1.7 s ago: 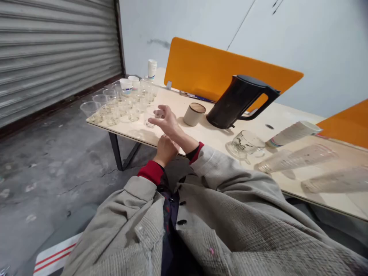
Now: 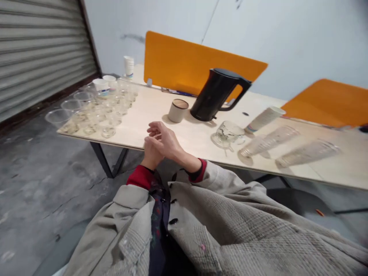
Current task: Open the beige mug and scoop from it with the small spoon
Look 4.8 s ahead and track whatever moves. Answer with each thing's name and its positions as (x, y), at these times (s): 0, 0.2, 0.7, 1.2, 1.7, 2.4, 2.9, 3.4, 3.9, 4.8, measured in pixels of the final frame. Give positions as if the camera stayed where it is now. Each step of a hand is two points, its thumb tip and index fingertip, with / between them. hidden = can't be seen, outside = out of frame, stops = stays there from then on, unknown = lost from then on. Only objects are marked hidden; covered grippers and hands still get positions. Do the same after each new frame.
beige mug: (178, 111) (178, 111) (178, 111) (178, 111) (178, 111) (178, 111) (178, 111) (177, 109) (193, 109) (180, 138)
round wooden lid: (180, 103) (180, 103) (180, 103) (180, 103) (180, 103) (180, 103) (180, 103) (178, 102) (196, 102) (182, 131)
clear plastic cup: hidden hidden (292, 132) (292, 132) (279, 119) (178, 124) (178, 126) (178, 126) (178, 126) hidden
left hand: (166, 141)/(167, 138) (166, 138)/(166, 136) (165, 136)/(165, 134) (165, 136)/(165, 133) (165, 137)/(165, 134) (165, 138)/(165, 136) (165, 138)/(165, 135) (165, 138)/(166, 135) (165, 139)/(166, 135) (178, 149)/(171, 129)
right hand: (144, 138)/(147, 127) (203, 140)/(204, 134) (267, 141)/(261, 138) (268, 140)/(264, 138) (284, 125)/(271, 124) (177, 126)/(173, 128) (189, 104)/(192, 99) (173, 109)/(181, 98) (189, 107)/(199, 97) (176, 140)/(184, 122)

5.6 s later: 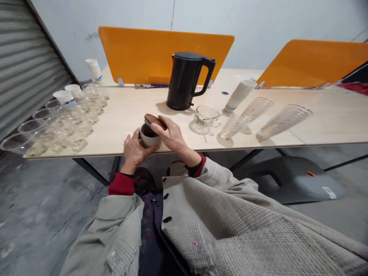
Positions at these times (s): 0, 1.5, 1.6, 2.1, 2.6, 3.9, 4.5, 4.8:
round wooden lid: (155, 122) (176, 132) stops
small golden spoon: hidden (210, 116) (212, 111) (162, 128) (162, 125) (168, 117) (166, 112) (165, 111)
right hand: (149, 123)/(155, 116) (217, 110)/(213, 116) (223, 107)/(218, 112) (163, 126)/(161, 130) (167, 116)/(168, 122) (185, 110)/(183, 115) (177, 107)/(175, 111) (176, 109)/(172, 112)

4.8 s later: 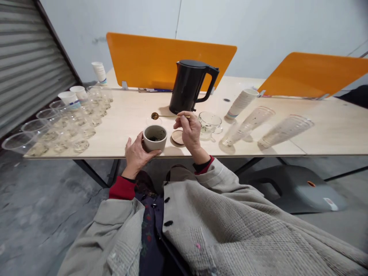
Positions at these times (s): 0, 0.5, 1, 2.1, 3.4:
small golden spoon: (168, 116) (167, 120) (168, 116) (173, 113) (226, 117)
right hand: (179, 114)/(175, 117) (173, 117)/(171, 119) (182, 113)/(179, 116) (189, 119)/(183, 120) (238, 113)/(233, 117)

